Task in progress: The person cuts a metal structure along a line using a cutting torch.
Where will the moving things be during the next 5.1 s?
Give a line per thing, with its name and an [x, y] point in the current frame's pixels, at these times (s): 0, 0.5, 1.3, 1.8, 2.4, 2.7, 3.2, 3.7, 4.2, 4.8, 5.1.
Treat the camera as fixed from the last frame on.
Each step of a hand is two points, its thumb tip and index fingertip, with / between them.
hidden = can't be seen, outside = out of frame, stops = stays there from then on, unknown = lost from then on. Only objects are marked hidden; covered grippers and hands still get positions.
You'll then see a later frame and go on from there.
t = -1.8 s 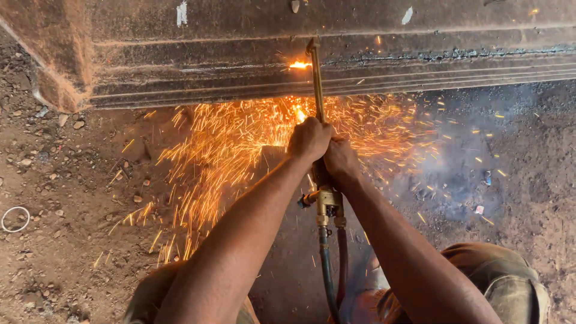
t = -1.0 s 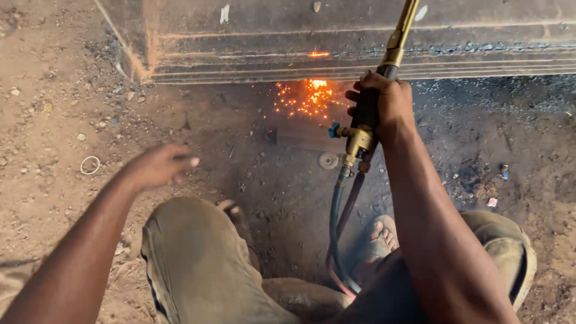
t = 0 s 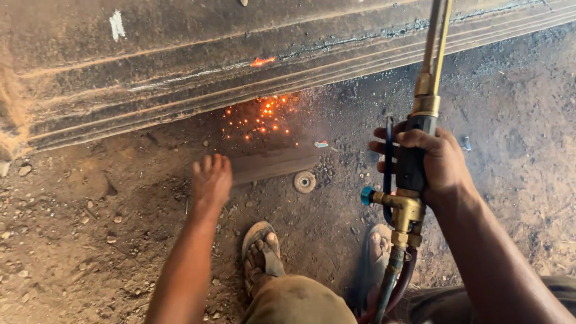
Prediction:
brass cutting torch with hoses: [422, 121] [389, 88] [310, 140] [311, 133] stops
flat dark rectangular strip: [268, 166] [248, 166] stops
left hand: [223, 174]/[223, 157] [195, 168]/[186, 135] [310, 144]/[301, 148] [313, 128]/[303, 143] [310, 125]/[304, 146] [308, 126]/[300, 142] [309, 135]/[311, 129] [310, 126]/[305, 140] [309, 125]/[303, 143] [308, 134]/[307, 131] [308, 126]/[301, 142]
right hand: [405, 140]/[396, 131] [367, 113]/[359, 90] [309, 144]/[299, 142] [314, 136]/[305, 147] [314, 136]/[306, 148] [312, 136]/[306, 151] [309, 138]/[305, 148] [310, 131]/[303, 144] [311, 133]/[304, 148] stops

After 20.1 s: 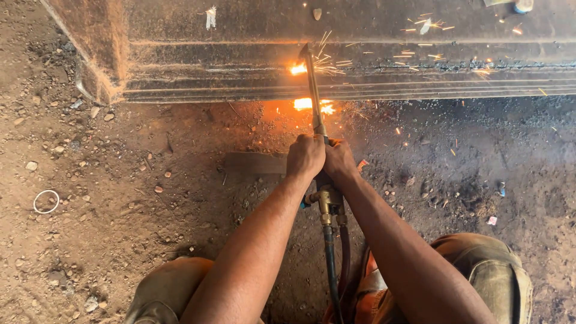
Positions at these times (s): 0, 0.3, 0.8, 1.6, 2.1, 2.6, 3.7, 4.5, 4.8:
brass cutting torch with hoses: [321, 140] [321, 139] [319, 139] [367, 98] [439, 128] [418, 128] [350, 133] [350, 109] [335, 132]
left hand: [321, 140]/[314, 141] [320, 135]/[314, 146] [319, 133]/[310, 146] [333, 106]/[326, 111] [237, 177]/[225, 151] [225, 169]/[227, 160] [252, 194]/[246, 175] [216, 147]/[199, 128] [266, 147]/[247, 123]
right hand: [317, 143]/[316, 154] [318, 144]/[319, 152] [318, 144]/[319, 154] [361, 109]/[352, 108] [420, 136]/[411, 125] [397, 146]/[393, 134] [327, 146]/[332, 141] [332, 120]/[334, 113] [319, 146]/[320, 144]

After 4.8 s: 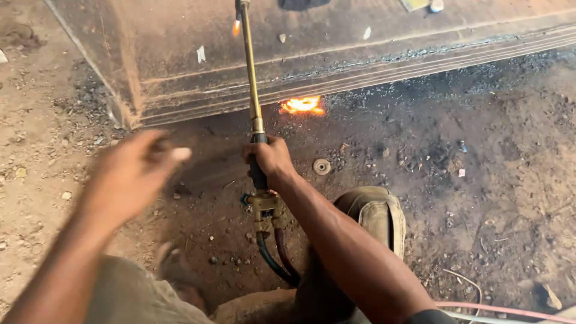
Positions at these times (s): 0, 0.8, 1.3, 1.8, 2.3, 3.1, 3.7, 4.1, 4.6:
brass cutting torch with hoses: [258, 137] [275, 153] [265, 145] [267, 155] [228, 154] [273, 143] stops
left hand: [179, 159]/[167, 143] [279, 150]/[272, 158] [271, 140]/[262, 148] [271, 161]/[261, 160] [243, 154]/[232, 146] [278, 138]/[274, 150] [278, 141]/[278, 151] [277, 141]/[277, 147] [276, 139]/[277, 152]
right hand: [247, 152]/[249, 150] [272, 169]/[269, 169] [257, 166]/[254, 166] [265, 162]/[266, 166] [229, 164]/[228, 167] [269, 150]/[261, 158] [276, 150]/[274, 162] [275, 148]/[273, 163] [278, 144]/[271, 158]

